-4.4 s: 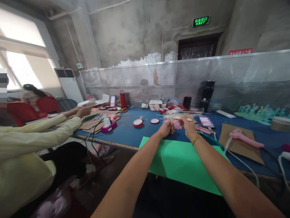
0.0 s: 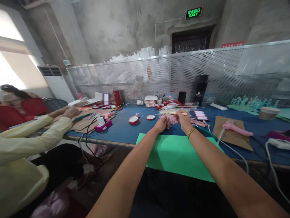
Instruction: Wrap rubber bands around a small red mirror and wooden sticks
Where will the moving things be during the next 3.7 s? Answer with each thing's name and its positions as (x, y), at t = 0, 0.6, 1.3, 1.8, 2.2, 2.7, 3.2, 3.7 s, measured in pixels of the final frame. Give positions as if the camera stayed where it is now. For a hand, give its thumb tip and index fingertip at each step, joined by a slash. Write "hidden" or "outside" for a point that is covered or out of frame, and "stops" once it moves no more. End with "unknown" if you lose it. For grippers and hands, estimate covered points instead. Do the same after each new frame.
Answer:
peach pen-shaped craft tool: (184, 114) (184, 114) (182, 114) (183, 114) (177, 110) (177, 108) (176, 108) (179, 112)
small wooden stick piece: (168, 122) (168, 122) (167, 122) (167, 122) (162, 120) (161, 118) (161, 117) (163, 118)
left hand: (170, 119)/(170, 122) (170, 119)/(170, 122) (170, 119)/(170, 121) (169, 119)/(169, 122) (166, 117)/(164, 121) (164, 117)/(164, 122) (165, 116)/(163, 121) (167, 117)/(164, 120)
right hand: (175, 112)/(177, 113) (176, 111)/(177, 112) (174, 112)/(176, 114) (176, 111)/(176, 111) (170, 109)/(171, 110) (172, 106)/(171, 107) (170, 106)/(171, 107) (173, 109)/(173, 111)

